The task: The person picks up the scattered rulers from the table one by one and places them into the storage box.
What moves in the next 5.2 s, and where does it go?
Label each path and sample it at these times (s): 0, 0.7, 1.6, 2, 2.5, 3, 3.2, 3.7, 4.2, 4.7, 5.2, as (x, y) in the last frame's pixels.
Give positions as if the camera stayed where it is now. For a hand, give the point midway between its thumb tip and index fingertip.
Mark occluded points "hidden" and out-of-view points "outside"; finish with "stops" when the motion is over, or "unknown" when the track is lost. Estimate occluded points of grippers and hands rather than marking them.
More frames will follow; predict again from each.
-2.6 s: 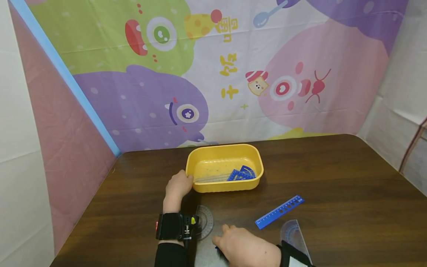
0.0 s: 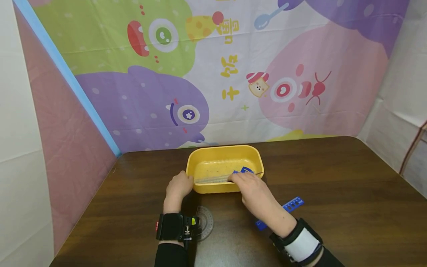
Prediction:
blue triangle ruler: (247, 176) (243, 178) (245, 177) (245, 177) (246, 176) (246, 175) (244, 174) (242, 175) (240, 177) (232, 178) (233, 178)

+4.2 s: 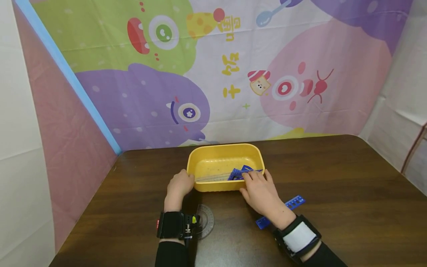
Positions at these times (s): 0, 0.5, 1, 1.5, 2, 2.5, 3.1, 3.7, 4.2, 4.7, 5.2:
right hand: (238, 180) (238, 180) (240, 183) (244, 188) (247, 200) (251, 214) (258, 219) (260, 215) (258, 216) stops

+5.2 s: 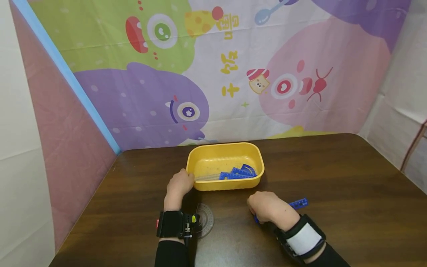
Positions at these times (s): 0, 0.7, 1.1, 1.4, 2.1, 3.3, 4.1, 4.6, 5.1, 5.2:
blue straight ruler: (283, 210) (262, 195) (272, 190) (265, 181) (248, 165) (243, 170) (235, 174) stops
right hand: (255, 213) (256, 192) (257, 176) (259, 164) (260, 152) (259, 163) (255, 169) (258, 169) (259, 176) (259, 178)

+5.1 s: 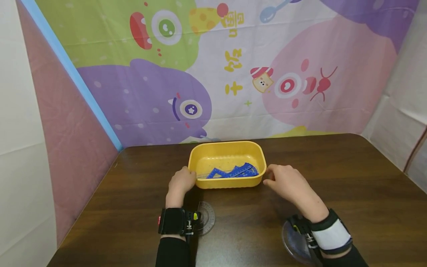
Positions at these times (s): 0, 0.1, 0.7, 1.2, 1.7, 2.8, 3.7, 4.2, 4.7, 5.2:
large translucent protractor: (295, 241) (295, 241) (295, 241) (295, 241) (295, 241) (295, 241) (287, 242) (288, 241) (285, 235) (277, 227)
right hand: (261, 175) (262, 176) (268, 186) (272, 191) (276, 201) (270, 221) (277, 230) (281, 230) (280, 225) (269, 222)

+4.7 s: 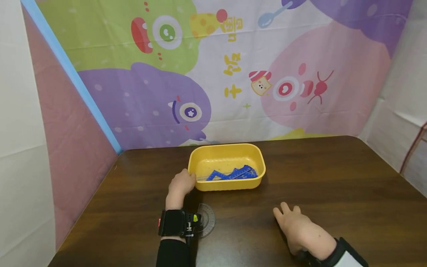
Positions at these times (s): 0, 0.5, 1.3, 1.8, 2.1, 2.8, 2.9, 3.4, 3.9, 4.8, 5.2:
large translucent protractor: (284, 235) (277, 227) (276, 222) (272, 224) (272, 223) (264, 201) (263, 195) (256, 167) (248, 173) stops
right hand: (280, 226) (269, 223) (274, 222) (274, 221) (273, 220) (263, 198) (262, 192) (260, 168) (253, 171) (248, 178) (246, 178)

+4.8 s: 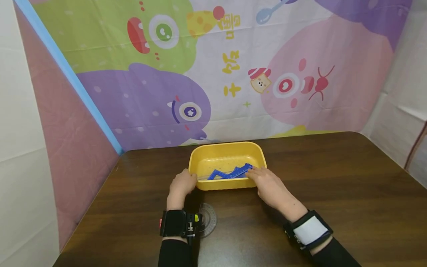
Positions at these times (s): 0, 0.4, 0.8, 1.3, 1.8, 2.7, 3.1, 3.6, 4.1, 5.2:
small clear protractor: (207, 220) (207, 220) (207, 220) (207, 220) (207, 220) (207, 220) (213, 219) hidden hidden (224, 181)
left hand: (191, 174) (191, 174) (192, 174) (191, 174) (185, 181) (210, 206) (212, 217) (211, 217) (212, 214) (215, 183)
right hand: (249, 177) (247, 177) (248, 172) (259, 159) (258, 163) stops

